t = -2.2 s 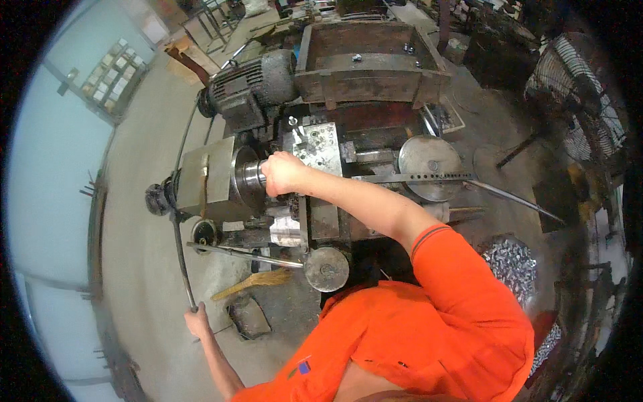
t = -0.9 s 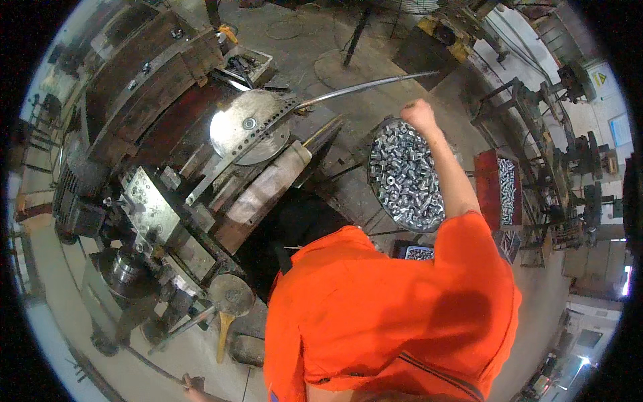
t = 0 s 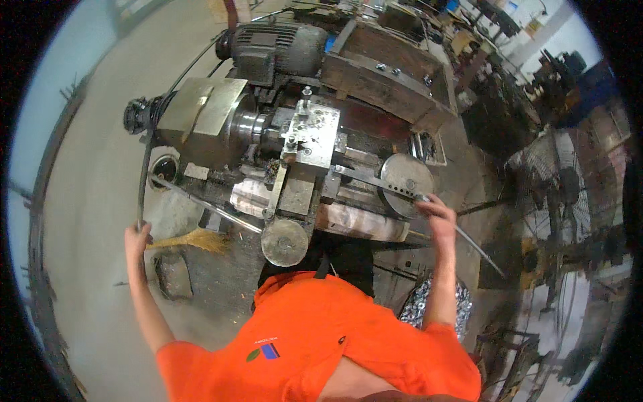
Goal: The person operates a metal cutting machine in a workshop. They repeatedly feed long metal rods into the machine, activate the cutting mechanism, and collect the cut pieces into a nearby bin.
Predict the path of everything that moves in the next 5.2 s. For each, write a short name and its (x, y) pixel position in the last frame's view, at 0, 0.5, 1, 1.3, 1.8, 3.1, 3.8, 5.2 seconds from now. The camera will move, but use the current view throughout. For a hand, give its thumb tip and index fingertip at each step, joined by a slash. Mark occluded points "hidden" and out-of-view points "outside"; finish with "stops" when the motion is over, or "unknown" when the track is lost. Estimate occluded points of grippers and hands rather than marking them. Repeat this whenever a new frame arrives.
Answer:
long curved clamping lever: (142, 191) (144, 206) (147, 201) (125, 196) (118, 210) (118, 210) (118, 210) (125, 203)
carriage feed lever with round disc: (474, 246) (474, 246) (474, 246) (474, 246) (474, 246) (413, 262) (449, 241) (473, 237)
small shiny metal fitting: (422, 199) (272, 133) (266, 129) (277, 128) (269, 133) stops
left hand: (150, 223)/(146, 226) (153, 265)/(145, 267) (149, 257)/(144, 260) (106, 247)/(103, 243) (145, 213)/(140, 208) (180, 184)/(181, 186) (184, 181)/(185, 187) (134, 205)/(129, 202)
right hand: (428, 217)/(421, 204) (275, 142)/(278, 139) (265, 130)/(272, 129) (273, 134)/(280, 130) (341, 168)/(340, 157) (404, 297)/(411, 295) (455, 259)/(464, 254) (289, 145)/(287, 130)

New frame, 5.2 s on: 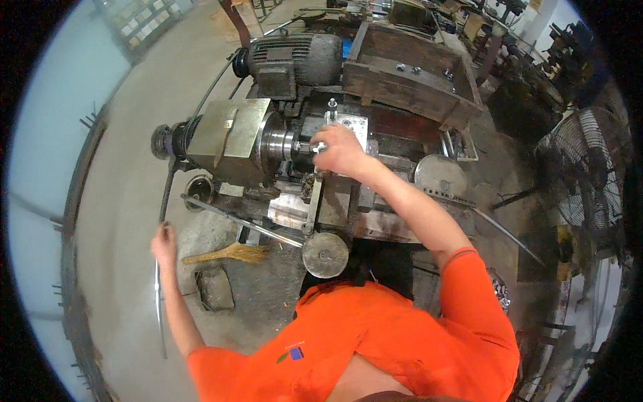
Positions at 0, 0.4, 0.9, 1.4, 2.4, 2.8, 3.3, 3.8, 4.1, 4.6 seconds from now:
long curved clamping lever: (162, 226) (153, 221) (174, 217) (176, 211) (162, 202) (161, 220) (175, 249) (175, 249) (175, 249) (174, 237)
small shiny metal fitting: (298, 147) (287, 147) (284, 146) (358, 94) hidden hidden hidden hidden hidden hidden
small shiny metal fitting: hidden hidden hidden hidden hidden (484, 279) (374, 202) (346, 201) (315, 165) (298, 143)
left hand: (171, 228)/(166, 225) (153, 249)/(150, 259) (184, 257)/(178, 267) (187, 251)/(186, 253) (174, 241)/(174, 240) (172, 248)/(170, 247) (360, 200)/(363, 214) (354, 203)/(344, 214) (252, 201)/(254, 195) (187, 281)/(181, 280)
right hand: (321, 159)/(317, 144) (294, 162)/(296, 154) (293, 166)/(294, 157) (357, 111)/(366, 106) (481, 287)/(484, 287) (486, 285)/(489, 282) (403, 231)/(391, 218) (364, 233)/(355, 219) (327, 189)/(322, 181) (297, 150)/(299, 147)

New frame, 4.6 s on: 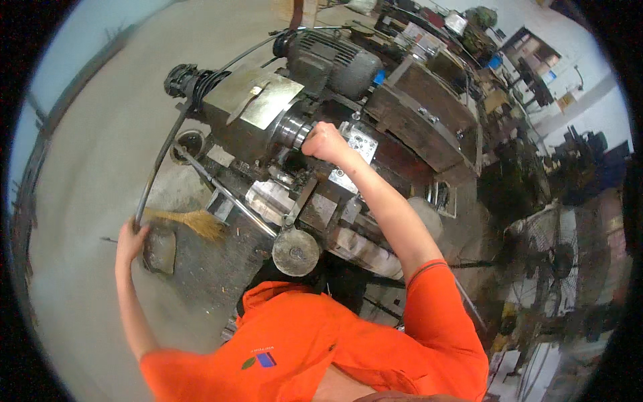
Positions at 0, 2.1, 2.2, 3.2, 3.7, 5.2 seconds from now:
long curved clamping lever: (153, 176) (142, 170) (142, 170) (142, 170) (142, 170) (156, 160)
carriage feed lever with round disc: (465, 296) (406, 303) (405, 302) (464, 294) stops
steel tool block carriage: (359, 151) (347, 156) (346, 156) (346, 159) (355, 157) (355, 157)
left hand: (147, 227)/(140, 222) (200, 160)/(197, 161) (199, 160)/(196, 161) (194, 161)/(196, 164) (223, 202)/(215, 208) (150, 195)/(140, 200)
right hand: (310, 145)/(312, 143) (397, 328)/(404, 327) (393, 327)/(402, 326) (442, 284)/(461, 276) (394, 294)/(399, 286) (309, 158)/(312, 154)

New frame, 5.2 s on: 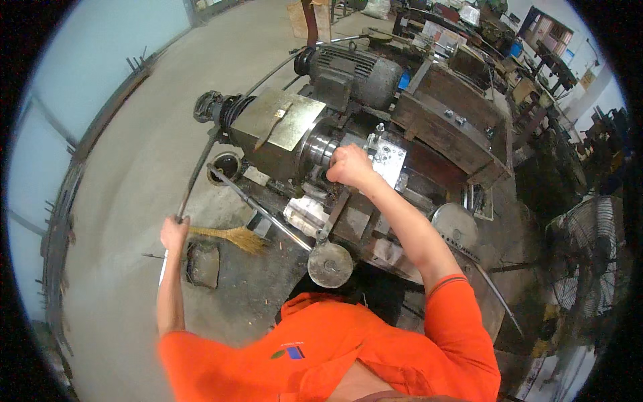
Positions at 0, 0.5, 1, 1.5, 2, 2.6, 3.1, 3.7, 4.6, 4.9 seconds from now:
long curved clamping lever: (191, 186) (196, 185) (189, 188) (193, 167) (194, 178) (194, 207) (194, 207) (194, 207) (171, 182) (171, 191)
small shiny metal fitting: (336, 158) (393, 127) hidden hidden hidden hidden hidden hidden hidden hidden
small shiny metal fitting: hidden hidden hidden hidden (464, 332) (414, 265) (374, 242) (338, 156) (344, 151) (340, 158)
left hand: (189, 218)/(179, 223) (192, 222)/(189, 225) (190, 212)/(189, 207) (189, 202)/(190, 197) (190, 208)/(190, 208) (329, 210)/(331, 211) (372, 234)/(369, 246) (185, 226)/(177, 219) (147, 213)/(145, 210) (216, 203)/(209, 197)
right hand: (335, 173)/(339, 168) (396, 146)/(397, 140) (478, 191)/(481, 175) (471, 335)/(473, 337) (465, 329)/(472, 330) (413, 289)/(413, 272) (372, 271)/(369, 251) (342, 171)/(344, 167) (348, 151)/(353, 152) (367, 176)/(365, 169)

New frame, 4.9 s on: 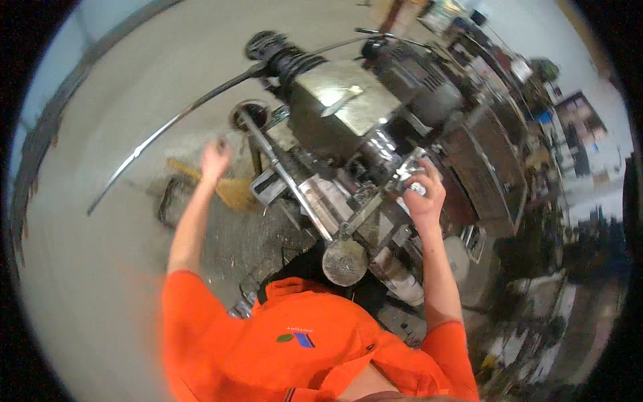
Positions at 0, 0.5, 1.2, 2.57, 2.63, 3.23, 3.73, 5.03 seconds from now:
carriage feed lever with round disc: hidden (469, 333) (416, 327) (465, 336) stops
left hand: (228, 152)/(221, 143) (251, 178)/(250, 171) (261, 139)/(257, 140) (254, 171)/(245, 168) (257, 181)/(247, 175) (250, 189)/(243, 181) (163, 146)/(159, 142) (170, 139)/(159, 155)
right hand: (411, 188)/(411, 181) (462, 300)/(468, 291) (400, 350)/(406, 349) (427, 319)/(446, 315) (419, 321)/(434, 315) (451, 278)/(458, 267) (394, 178)/(396, 161) (385, 170)/(386, 163)

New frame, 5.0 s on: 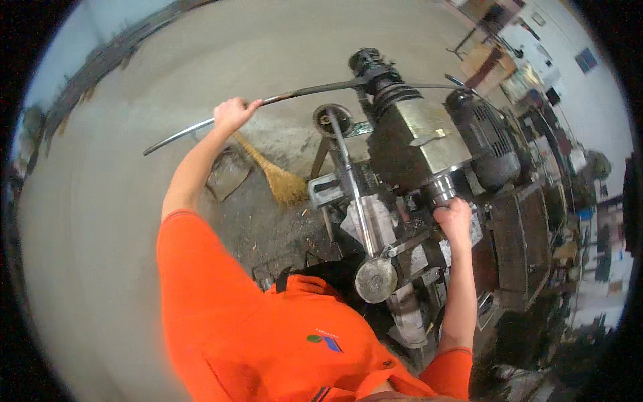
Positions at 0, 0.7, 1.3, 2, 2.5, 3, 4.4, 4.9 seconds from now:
long curved clamping lever: (273, 99) (311, 123) (301, 132) (306, 131) (307, 103) (299, 103) hidden (351, 113)
small shiny metal fitting: (447, 203) (447, 199) (451, 196) (454, 199) (541, 260) hidden hidden hidden
small shiny metal fitting: hidden hidden hidden hidden hidden hidden (386, 386) (451, 331)
left hand: (262, 102)/(244, 112) (281, 153)/(274, 147) (289, 146)/(287, 142) (288, 149)/(289, 141) (262, 134)/(256, 125) (259, 132)/(253, 125) (377, 219)/(385, 207) (337, 150)/(343, 138)
right hand: (439, 212)/(442, 206) (444, 207)/(444, 205) (445, 203)/(449, 196) (449, 204)/(455, 204) (524, 270)/(536, 260) (531, 271)/(533, 264) (381, 387)/(383, 389) (440, 348)/(445, 336)

